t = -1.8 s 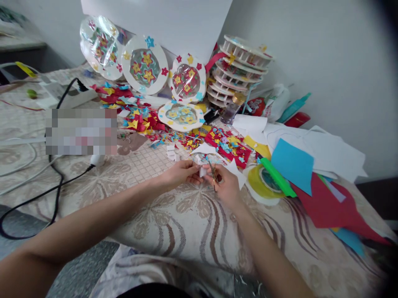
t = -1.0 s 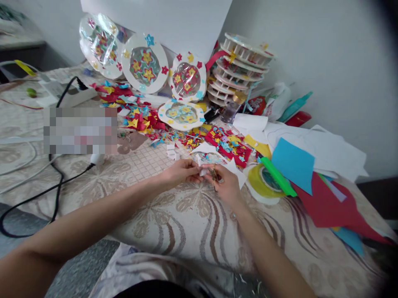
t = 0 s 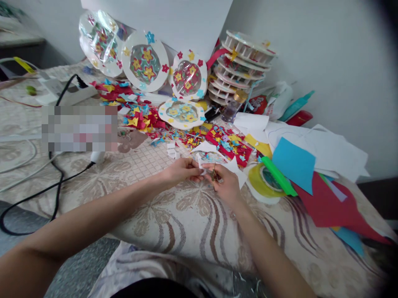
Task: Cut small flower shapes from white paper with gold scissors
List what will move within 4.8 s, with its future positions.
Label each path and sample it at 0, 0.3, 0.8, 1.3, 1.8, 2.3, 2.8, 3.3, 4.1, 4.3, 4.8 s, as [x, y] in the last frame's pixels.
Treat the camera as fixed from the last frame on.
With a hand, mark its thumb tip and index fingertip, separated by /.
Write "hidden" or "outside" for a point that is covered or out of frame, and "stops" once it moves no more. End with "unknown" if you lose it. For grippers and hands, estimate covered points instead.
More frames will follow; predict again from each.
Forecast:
gold scissors: [213, 174] [212, 174] [228, 171] [209, 173] [205, 175] [205, 174] [203, 174] [203, 174] [219, 165] [215, 167] [221, 164]
white paper strip: [203, 171] [203, 171] [217, 157] [211, 133] [220, 143] [221, 145] [219, 148] [219, 151] [210, 161] stops
left hand: [207, 173]/[200, 172] [207, 171]/[200, 171] [203, 161]/[196, 163] [193, 144]/[187, 146] [200, 153]/[193, 156] [201, 154]/[195, 158] [197, 155]/[193, 156] [199, 158]/[193, 158] [203, 169]/[197, 169] [204, 178]/[198, 176] [208, 172]/[204, 170]
right hand: [211, 177]/[204, 170] [212, 176]/[204, 171] [214, 173]/[215, 170] [204, 178]/[202, 183] [201, 178]/[201, 186] [203, 178]/[200, 186] [198, 178]/[200, 187] [199, 174]/[199, 187] [210, 167]/[209, 172] [204, 174]/[206, 175] [209, 168]/[210, 174]

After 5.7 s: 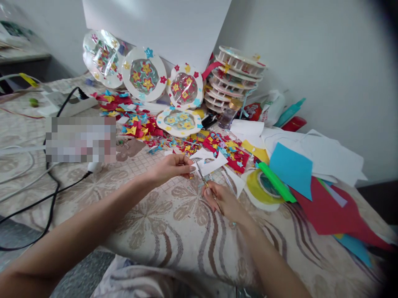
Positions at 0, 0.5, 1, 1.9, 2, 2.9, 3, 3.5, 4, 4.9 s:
gold scissors: [206, 183] [204, 183] [204, 184] [219, 172] [223, 173] [214, 165] [211, 166] [208, 169] [206, 173] [209, 174]
white paper strip: [210, 166] [210, 166] [211, 166] [210, 167] [210, 167] [201, 161] [201, 162] [199, 165] [198, 165] [199, 169]
left hand: [196, 169]/[193, 168] [196, 169]/[193, 169] [194, 168]/[192, 164] [177, 156]/[173, 157] [176, 155]/[172, 155] [195, 165]/[189, 164] [196, 166]/[190, 166] [198, 165]/[194, 168] [202, 170]/[197, 173] [199, 168]/[197, 171]
right hand: [203, 189]/[205, 199] [202, 189]/[202, 198] [198, 188]/[205, 201] [217, 171]/[215, 184] [217, 172]/[218, 181] [214, 170]/[212, 162] [212, 171]/[209, 162] [210, 172]/[207, 162] [202, 176]/[200, 167] [206, 177]/[201, 168]

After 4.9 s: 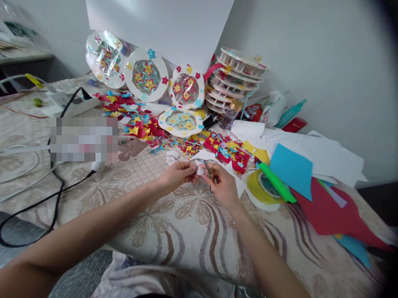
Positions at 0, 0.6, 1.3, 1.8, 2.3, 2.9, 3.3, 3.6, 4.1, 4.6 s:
gold scissors: [210, 174] [209, 174] [208, 175] [207, 175] [204, 175] [203, 175] [222, 171] [217, 171] [206, 173] [205, 172]
white paper strip: [201, 169] [201, 169] [198, 167] [198, 168] [198, 168] [197, 168] [211, 160] [212, 158] [198, 165] [197, 165]
left hand: [201, 168]/[198, 171] [201, 171]/[198, 173] [202, 174]/[199, 173] [200, 174]/[198, 172] [201, 171]/[197, 173] [201, 170]/[197, 173] [196, 165]/[193, 166] [195, 164]/[193, 164] [202, 171]/[197, 174] [202, 172]/[197, 175]
right hand: [208, 177]/[202, 168] [207, 177]/[202, 167] [206, 176]/[199, 168] [208, 177]/[199, 171] [208, 178]/[197, 172] [207, 177]/[197, 174] [209, 174]/[211, 174] [204, 176]/[207, 175] [204, 177]/[200, 166] [204, 176]/[200, 166]

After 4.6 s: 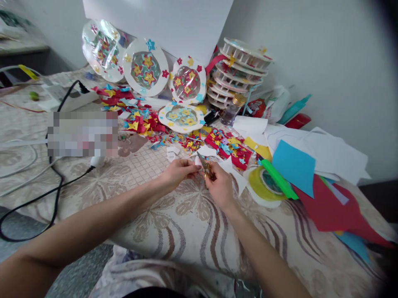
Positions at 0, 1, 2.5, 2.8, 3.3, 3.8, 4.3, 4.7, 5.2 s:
gold scissors: [206, 168] [206, 167] [222, 171] [207, 166] [205, 165] [204, 166] [224, 166] [221, 171] [205, 176]
white paper strip: [198, 161] [198, 161] [213, 158] [200, 161] [199, 161] [197, 162] [205, 164] [211, 152] [208, 140]
left hand: [204, 168]/[198, 172] [203, 166]/[196, 170] [202, 162]/[196, 166] [203, 167]/[198, 170] [203, 170]/[198, 173] [203, 169]/[198, 172] [203, 166]/[198, 169] [197, 156]/[191, 160] [192, 148]/[187, 152]
right hand: [205, 172]/[201, 163] [205, 171]/[200, 163] [207, 172]/[210, 167] [204, 173]/[202, 159] [205, 172]/[202, 160] [205, 172]/[201, 160] [210, 169]/[214, 166] [216, 176]/[208, 175] [200, 179]/[198, 186]

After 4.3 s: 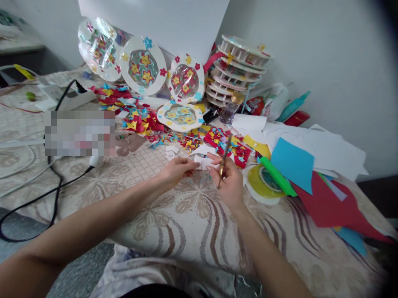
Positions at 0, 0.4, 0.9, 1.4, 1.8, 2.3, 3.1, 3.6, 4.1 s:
gold scissors: [223, 164] [220, 169] [204, 174] [203, 175] [202, 174] stops
white paper strip: [204, 162] [210, 151] [206, 138] [215, 143] [217, 147] [215, 145] [215, 148] [213, 149] [216, 149]
left hand: [202, 164]/[197, 167] [196, 154]/[190, 158] [191, 146]/[186, 151] [196, 152]/[193, 155] [197, 153]/[192, 155] [197, 153]/[193, 158] [197, 153]/[192, 157] stops
right hand: [209, 168]/[213, 164] [215, 174]/[208, 173] [199, 177]/[198, 185] [198, 175]/[200, 188] [198, 174]/[198, 187] [198, 173]/[195, 186] [197, 172]/[201, 189] stops

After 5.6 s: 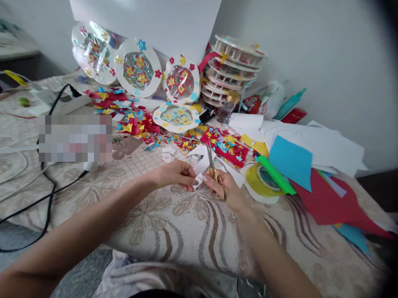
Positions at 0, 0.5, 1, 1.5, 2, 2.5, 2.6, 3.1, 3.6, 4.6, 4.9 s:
gold scissors: [212, 170] [216, 169] [218, 170] [222, 168] [212, 173] [206, 177] [206, 178] [205, 179] [205, 178] [211, 167] [213, 168]
white paper strip: [203, 167] [204, 164] [205, 164] [206, 162] [202, 162] [205, 159] [205, 158] [204, 158] [205, 158] [202, 164] [202, 164]
left hand: [199, 184]/[196, 184] [201, 173]/[200, 179] [201, 177]/[200, 177] [205, 175]/[200, 176] [197, 163]/[192, 164] [195, 160]/[191, 162] [196, 161]/[192, 163] [195, 162]/[189, 163] [194, 162]/[191, 163] [179, 150]/[173, 153] [172, 155]/[172, 155]
right hand: [204, 177]/[205, 181] [203, 173]/[205, 178] [205, 172]/[205, 178] [208, 170]/[209, 174] [209, 175]/[204, 186] [203, 180]/[202, 192] [202, 180]/[201, 192] [202, 180]/[200, 193] [200, 180]/[199, 192] [208, 165]/[208, 180] [209, 166]/[209, 180]

